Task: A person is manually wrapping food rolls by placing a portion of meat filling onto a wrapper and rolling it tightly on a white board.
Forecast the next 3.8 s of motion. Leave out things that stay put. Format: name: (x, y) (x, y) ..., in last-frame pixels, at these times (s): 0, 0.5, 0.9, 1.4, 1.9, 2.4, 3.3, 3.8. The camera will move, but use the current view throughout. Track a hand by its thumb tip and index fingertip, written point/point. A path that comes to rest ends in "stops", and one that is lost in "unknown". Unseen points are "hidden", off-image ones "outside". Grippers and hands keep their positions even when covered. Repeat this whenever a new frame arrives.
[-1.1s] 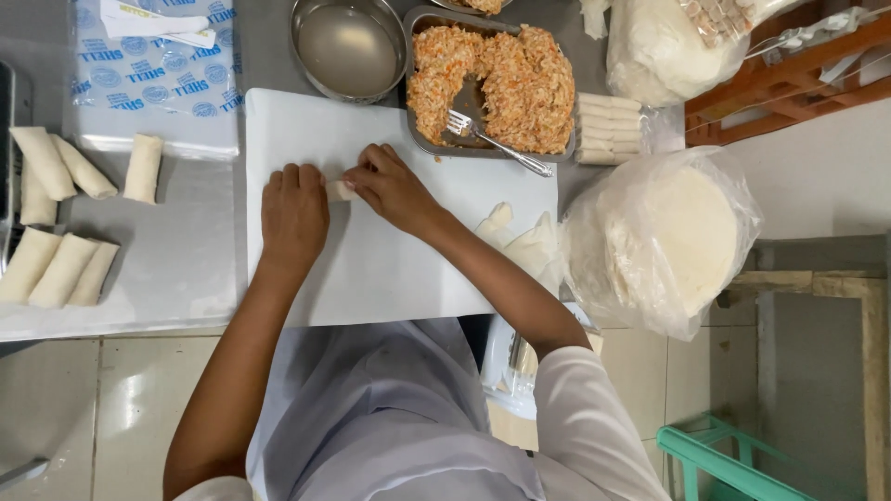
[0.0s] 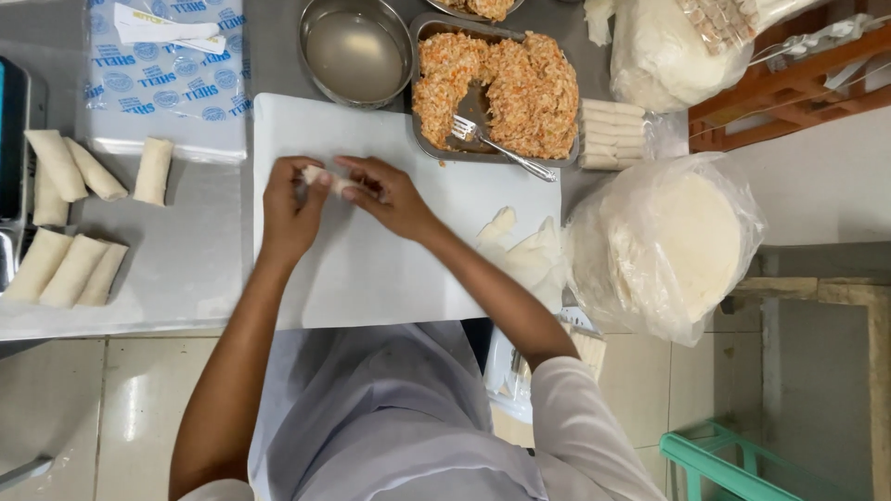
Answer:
wrapped spring roll: (329, 181) (314, 241) (321, 248) (319, 255) (312, 254) (183, 261) (128, 151) (128, 151)
thin white wrapper sheet: (523, 252) (523, 252) (523, 252) (523, 252) (523, 252) (523, 252) (502, 247) (429, 247)
left hand: (325, 173)/(314, 165) (264, 176)/(284, 197) (273, 185)/(293, 205) (285, 189)/(301, 214) (286, 196)/(300, 226) (191, 250)/(159, 209) (386, 278)/(364, 225) (394, 219)/(394, 217)
right hand: (344, 191)/(334, 159) (339, 251)/(333, 235) (340, 260)/(340, 251) (338, 263)/(342, 253) (334, 266)/(339, 258) (380, 259)/(376, 243) (505, 250)/(496, 243) (465, 223)/(453, 213)

